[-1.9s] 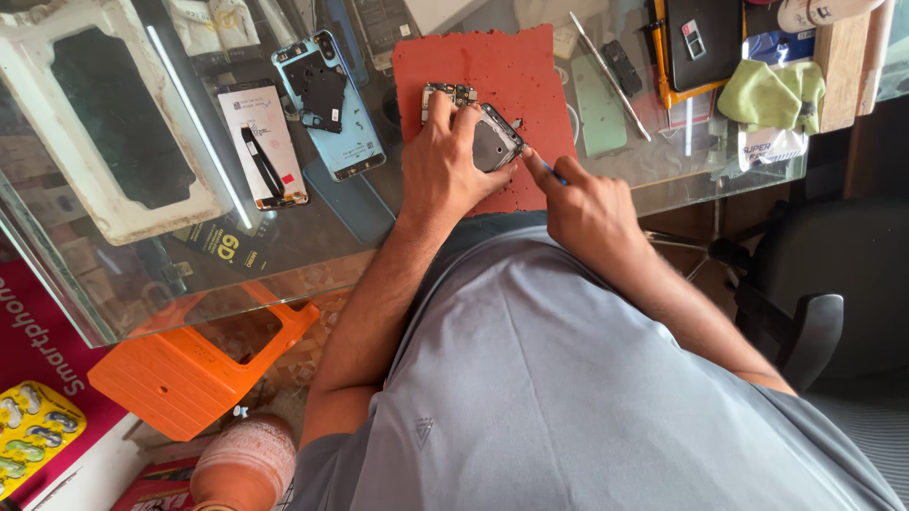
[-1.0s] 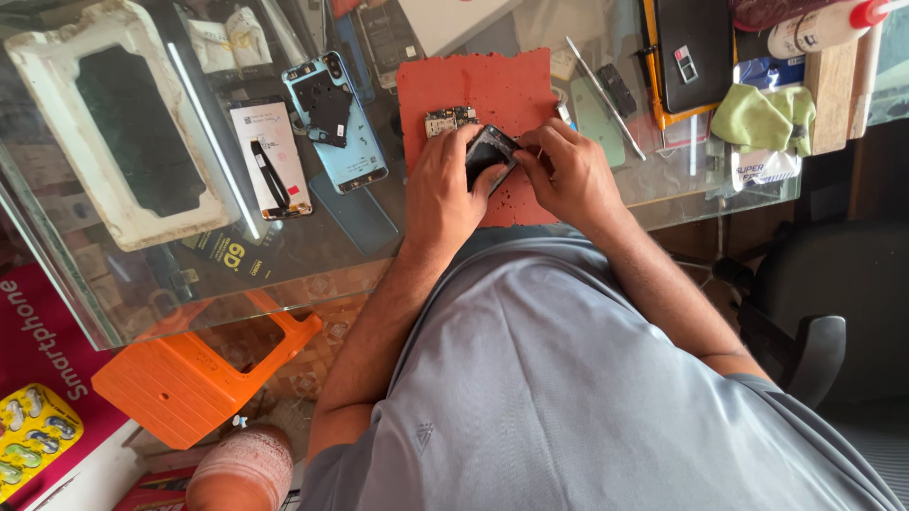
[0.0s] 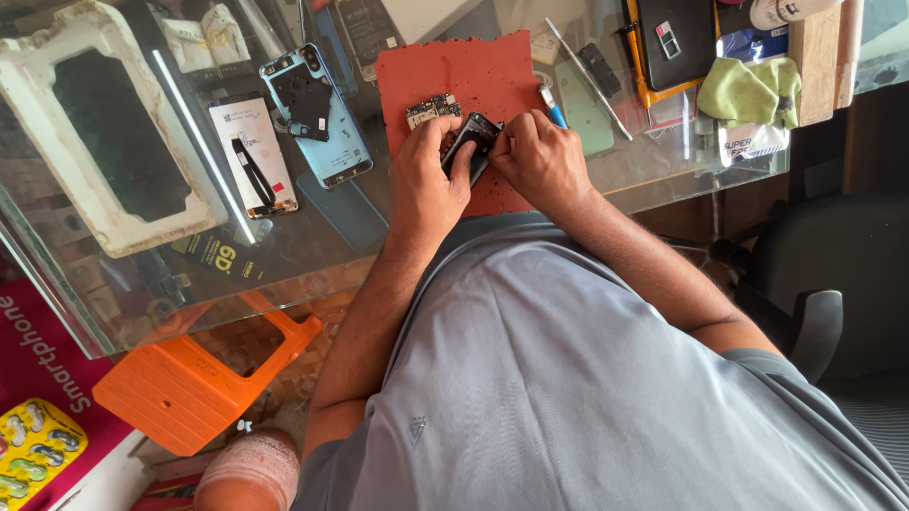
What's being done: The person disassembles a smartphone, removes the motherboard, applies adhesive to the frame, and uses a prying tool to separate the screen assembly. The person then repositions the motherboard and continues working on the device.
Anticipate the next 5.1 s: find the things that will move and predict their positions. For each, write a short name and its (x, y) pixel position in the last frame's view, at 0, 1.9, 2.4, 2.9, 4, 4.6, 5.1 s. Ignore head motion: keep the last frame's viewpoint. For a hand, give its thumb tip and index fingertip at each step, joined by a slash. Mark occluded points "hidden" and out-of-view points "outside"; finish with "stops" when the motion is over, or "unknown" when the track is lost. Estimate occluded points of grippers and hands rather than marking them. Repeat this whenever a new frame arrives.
smartphone frame with battery: (470, 148) (423, 156) (425, 155) (426, 151) (429, 145) (429, 144) (392, 125)
dark metal tweezers: hidden hidden hidden hidden (443, 86) (462, 157) (510, 140)
left hand: (471, 143)/(457, 124) (420, 118)/(417, 77) (420, 122)/(413, 75) (416, 117)/(403, 75) (420, 110)/(409, 71) (419, 112)/(406, 72) (375, 111)/(341, 72)

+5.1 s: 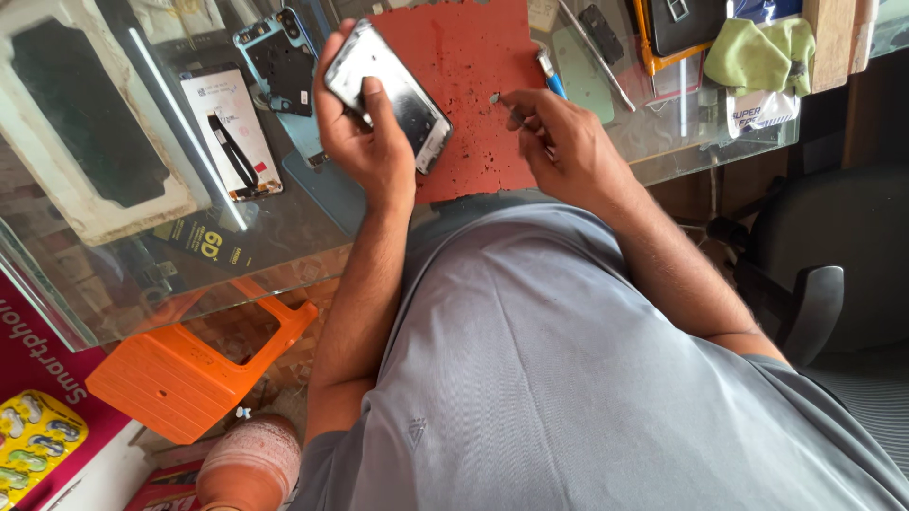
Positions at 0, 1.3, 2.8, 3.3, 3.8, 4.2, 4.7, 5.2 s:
smartphone frame with battery: (388, 97) (400, 141) (402, 143) (397, 142) (397, 141) (398, 143) (398, 125) (454, 55)
dark metal tweezers: (514, 112) (473, 131) (473, 137) (448, 94) (454, 99) (457, 108) (481, 96) (504, 84)
left hand: (370, 82)/(332, 38) (381, 140)/(347, 113) (384, 149)/(357, 129) (375, 146)/(348, 127) (379, 143)/(349, 122) (378, 140)/(349, 114) (376, 111)/(350, 78) (445, 122)/(392, 53)
right hand: (523, 132)/(504, 103) (489, 149)/(476, 134) (487, 151)/(475, 137) (469, 126)/(452, 95) (474, 131)/(458, 102) (475, 128)/(460, 106) (454, 165)/(448, 77) (484, 99)/(483, 82)

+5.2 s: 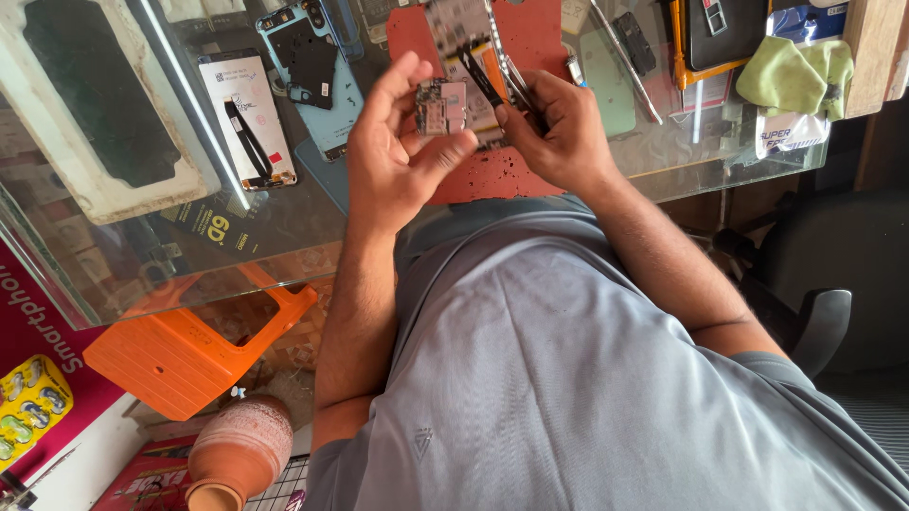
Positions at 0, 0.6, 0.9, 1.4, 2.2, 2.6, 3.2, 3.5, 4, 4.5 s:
smartphone frame with battery: (476, 64) (470, 110) (470, 110) (470, 110) (470, 110) (480, 103) (438, 123) (449, 122) stops
phone motherboard: (442, 106) (451, 134) (455, 116) (451, 129) (350, 86) stops
dark metal tweezers: (525, 97) (538, 103) (517, 116) (514, 111) (548, 79) (573, 65) (516, 84) (498, 45) (476, 54) (480, 57)
left hand: (465, 137)/(413, 61) (453, 105)/(445, 109) (472, 119)/(452, 100) (473, 128)/(466, 106) (339, 79)/(307, 71) (518, 103)/(442, 36) (438, 90)/(426, 88) (448, 87)/(441, 43) (449, 83)/(448, 51) (449, 78)/(446, 42)
right hand: (503, 111)/(503, 93) (508, 131)/(523, 97) (496, 129)/(508, 126) (491, 128)/(501, 118) (528, 98)/(535, 94) (573, 82)/(557, 76) (533, 98)/(523, 67) (509, 66)/(485, 34) (470, 79)/(453, 40) (485, 76)/(481, 65)

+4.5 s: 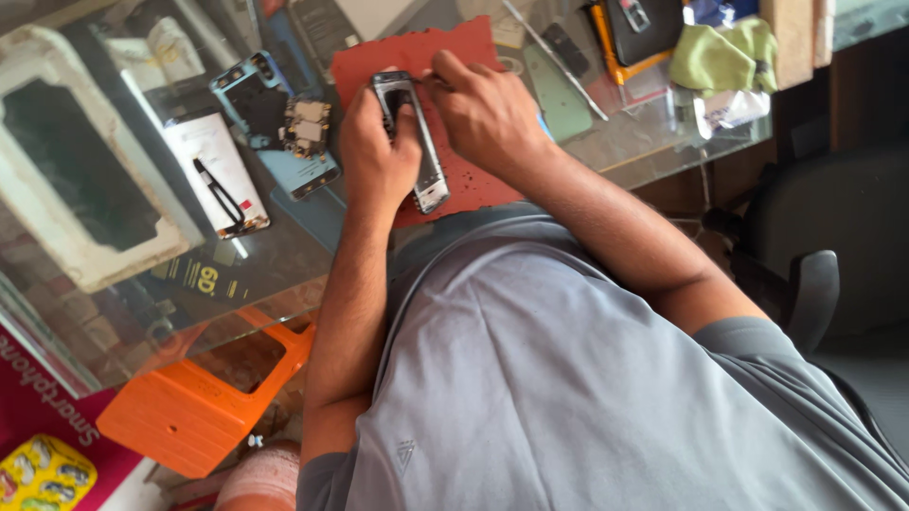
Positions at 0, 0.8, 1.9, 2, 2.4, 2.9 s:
smartphone frame with battery: (412, 142) (416, 135) (393, 150) (392, 152) (394, 167) (406, 183)
dark metal tweezers: (430, 81) (467, 201) (457, 137) (457, 147) (485, 142) (470, 159)
left hand: (405, 104)/(397, 72) (410, 101)/(397, 65) (394, 144)/(356, 112) (394, 144)/(356, 114) (409, 161)/(348, 153) (442, 180)/(382, 185)
right hand: (437, 97)/(433, 88) (484, 195)/(463, 191) (479, 157)/(465, 138) (481, 170)/(470, 157) (499, 154)/(475, 130) (491, 180)/(471, 153)

